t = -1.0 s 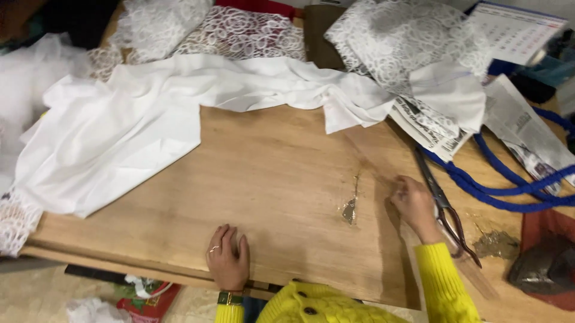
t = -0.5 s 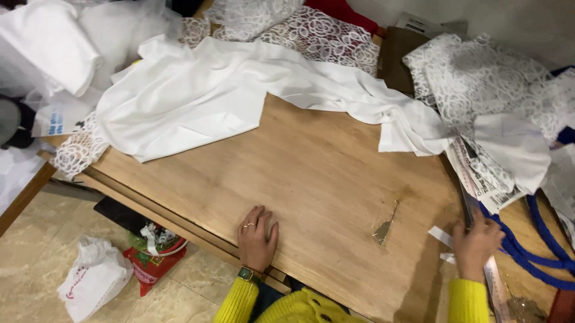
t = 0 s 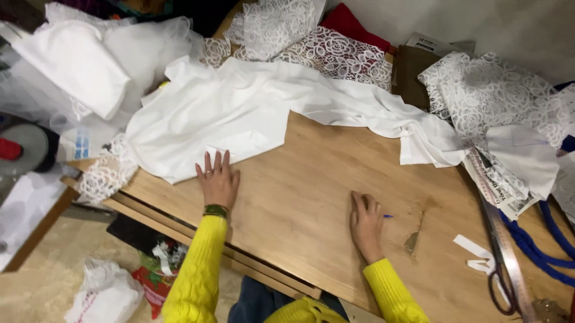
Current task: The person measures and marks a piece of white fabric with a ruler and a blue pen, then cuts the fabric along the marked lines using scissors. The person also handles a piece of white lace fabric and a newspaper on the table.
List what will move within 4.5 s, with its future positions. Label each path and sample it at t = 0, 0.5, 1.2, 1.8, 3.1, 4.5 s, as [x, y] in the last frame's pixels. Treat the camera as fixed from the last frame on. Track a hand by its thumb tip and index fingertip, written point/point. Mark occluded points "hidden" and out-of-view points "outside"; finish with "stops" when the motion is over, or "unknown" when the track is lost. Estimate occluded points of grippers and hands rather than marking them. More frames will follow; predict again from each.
clear plastic ruler: [505, 247] [505, 247] [505, 247] [505, 247] [505, 247] [561, 297]
large white fabric: [256, 106] [254, 113] [262, 109] [265, 108] [268, 116] [268, 116]
blue pen: [386, 216] [337, 224] [325, 158] [372, 211] hidden hidden
long thin white fabric strip: hidden hidden hidden hidden [326, 160] [354, 174]
left hand: [241, 173]/[230, 157] [184, 192]/[164, 192] [261, 143]/[260, 124] [258, 149]/[258, 129] [322, 184]/[323, 172] [330, 208]/[333, 199]
right hand: [356, 211]/[353, 193] [309, 218]/[305, 202] [294, 155]/[296, 141] [337, 191]/[345, 182] [542, 258]/[545, 255] [522, 289]/[545, 275]

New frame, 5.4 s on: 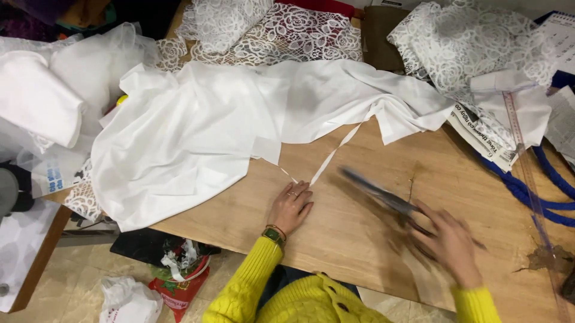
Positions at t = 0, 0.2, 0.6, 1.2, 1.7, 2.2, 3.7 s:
large tailor scissors: [400, 205] [352, 184] [336, 177] [370, 186] [448, 191] [440, 217] hidden
long thin white fabric strip: [331, 157] [330, 158] [328, 157] [332, 155] [378, 165] [315, 149] [104, 253]
short white fabric scraps: [409, 222] [393, 226] [358, 209] [360, 203] [400, 223] [288, 170] [117, 249]
left hand: [311, 201]/[311, 193] [312, 204]/[311, 193] [311, 204]/[310, 194] [331, 218]/[327, 191] [381, 211]/[385, 205] [279, 194]/[281, 185] [123, 255]/[95, 254]
right hand: [410, 232]/[415, 200] [367, 206]/[362, 178] [349, 197]/[345, 170] [371, 208]/[379, 184] [435, 206]/[445, 196] [432, 236]/[442, 227] unknown

